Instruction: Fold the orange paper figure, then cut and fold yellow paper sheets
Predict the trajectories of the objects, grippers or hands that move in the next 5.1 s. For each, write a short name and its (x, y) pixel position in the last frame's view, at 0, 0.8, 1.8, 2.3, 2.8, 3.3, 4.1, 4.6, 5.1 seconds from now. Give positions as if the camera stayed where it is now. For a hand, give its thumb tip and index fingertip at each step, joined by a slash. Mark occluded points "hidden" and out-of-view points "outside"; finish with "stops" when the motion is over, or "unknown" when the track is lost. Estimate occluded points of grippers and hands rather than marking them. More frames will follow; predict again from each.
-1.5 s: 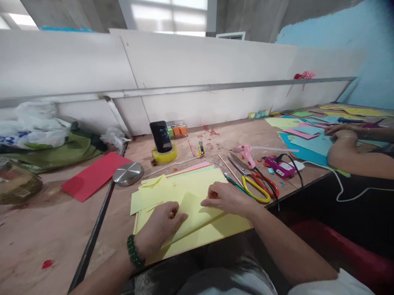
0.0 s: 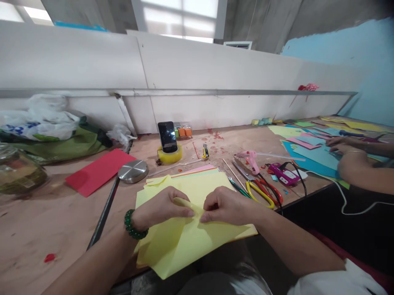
yellow paper sheet: (188, 234) (186, 240) (191, 205) (202, 217) (204, 220) (203, 222) (203, 224) (201, 229) (201, 228)
left hand: (196, 218)/(187, 219) (200, 212)/(180, 216) (183, 185)/(182, 192) (195, 200)/(191, 206) (195, 205)/(192, 213) (195, 206)/(187, 213) (194, 207)/(188, 215) (193, 207)/(186, 217) (193, 208)/(184, 216)
right hand: (200, 222)/(218, 221) (200, 219)/(207, 224) (234, 178)/(225, 167) (218, 190)/(222, 174) (219, 190)/(224, 176) (224, 190)/(228, 176) (228, 189)/(232, 179) (237, 182)/(241, 173) (236, 183)/(242, 171)

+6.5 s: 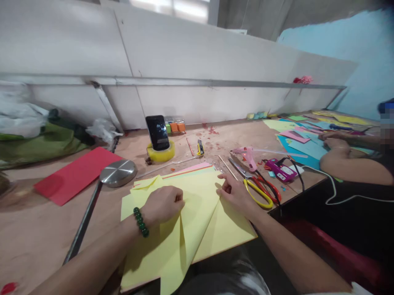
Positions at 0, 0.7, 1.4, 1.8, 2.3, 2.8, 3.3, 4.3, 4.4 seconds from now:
yellow paper sheet: (188, 225) (185, 230) (195, 209) (190, 216) (189, 219) (186, 222) (193, 214) (184, 217) (186, 218)
left hand: (179, 203)/(176, 209) (197, 205)/(204, 203) (198, 240)/(210, 220) (207, 278)/(203, 238) (193, 265)/(200, 243) (188, 262)/(200, 243) (212, 283)/(204, 236) (163, 236)/(144, 207) (154, 240)/(158, 216)
right hand: (218, 190)/(217, 179) (218, 190)/(216, 176) (218, 190)/(216, 177) (218, 190)/(216, 177) (219, 190)/(215, 184) (209, 210)/(217, 202) (217, 200)/(227, 199) (200, 201)/(205, 199) (206, 201)/(208, 202)

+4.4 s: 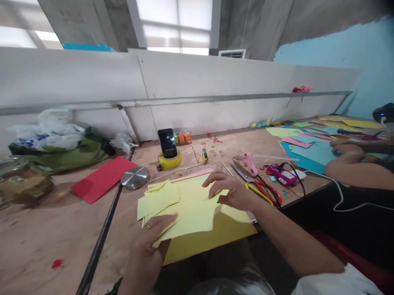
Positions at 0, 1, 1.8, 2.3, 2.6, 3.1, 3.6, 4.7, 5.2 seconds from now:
yellow paper sheet: (192, 211) (204, 226) (201, 216) (200, 214) (200, 213) (199, 211) stops
left hand: (166, 229)/(170, 208) (179, 232)/(192, 226) (185, 220)/(178, 227) (184, 220)/(171, 228) (184, 219)/(171, 229) (183, 219)/(171, 229) (185, 217)/(171, 228) (184, 220)/(171, 230) (185, 223)/(172, 229)
right hand: (208, 198)/(210, 199) (216, 223)/(215, 220) (216, 216)/(214, 206) (217, 213)/(214, 200) (217, 212)/(215, 200) (218, 210)/(215, 197) (220, 210)/(217, 198) (221, 211)/(216, 199) (221, 196)/(216, 195)

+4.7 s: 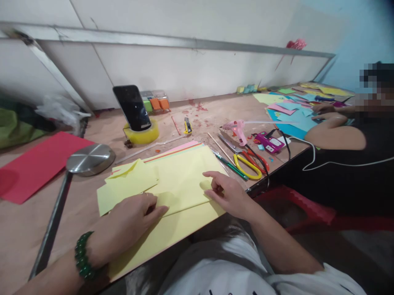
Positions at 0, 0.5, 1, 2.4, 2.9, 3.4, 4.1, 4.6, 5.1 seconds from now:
left hand: (164, 205)/(149, 220) (165, 209)/(150, 218) (165, 215)/(160, 218) (164, 203)/(159, 208) (162, 202)/(165, 189) (163, 210)/(184, 196) (144, 225)/(168, 216) (143, 236)/(163, 219) (144, 235)/(164, 221)
right hand: (208, 190)/(202, 177) (208, 174)/(202, 172) (188, 179)/(184, 187) (206, 193)/(202, 178) (206, 194)/(200, 181) (207, 191)/(196, 182) (219, 207)/(213, 207) (182, 222)/(174, 219) (215, 204)/(211, 214)

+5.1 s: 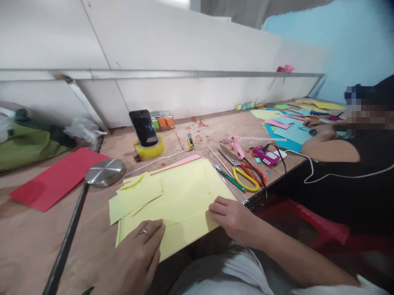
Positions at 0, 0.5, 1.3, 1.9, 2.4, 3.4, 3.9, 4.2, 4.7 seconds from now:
yellow paper sheet: (182, 203) (186, 201) (190, 203) (188, 202) (188, 202) stops
green utility knife: (230, 179) (230, 179) (239, 185) (239, 213) (237, 215) (228, 221) (227, 220) (225, 222) (221, 225)
left hand: (151, 241)/(168, 229) (165, 229)/(169, 241) (193, 205)/(182, 210) (198, 205)/(205, 188) unknown
right hand: (215, 214)/(211, 224) (241, 184)/(235, 182) (254, 192)/(251, 193) (241, 213)/(243, 215) (241, 214)/(245, 219) (233, 220)/(237, 226) (232, 219)/(237, 225) (229, 220)/(235, 227) (226, 222)/(232, 230)

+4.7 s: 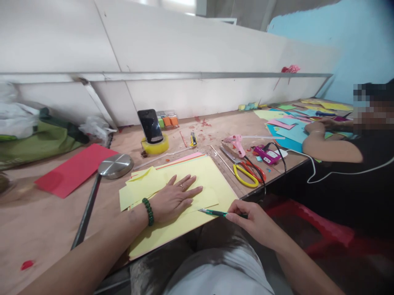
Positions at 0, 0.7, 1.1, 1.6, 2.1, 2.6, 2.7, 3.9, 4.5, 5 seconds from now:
yellow paper sheet: (187, 196) (187, 196) (187, 195) (187, 196) (186, 197) (186, 200) (187, 198) (185, 193) (182, 187) (176, 185)
green utility knife: (219, 214) (208, 216) (207, 216) (200, 219) (191, 221) (189, 226) (190, 237) hidden hidden hidden
right hand: (225, 213)/(230, 220) (215, 217)/(220, 225) (213, 216)/(219, 223) (207, 219)/(212, 226) (199, 221)/(203, 228) (199, 227)/(205, 234) (205, 234)/(210, 238) (202, 182)/(196, 179) (177, 172)/(181, 173) (147, 138)/(155, 125)

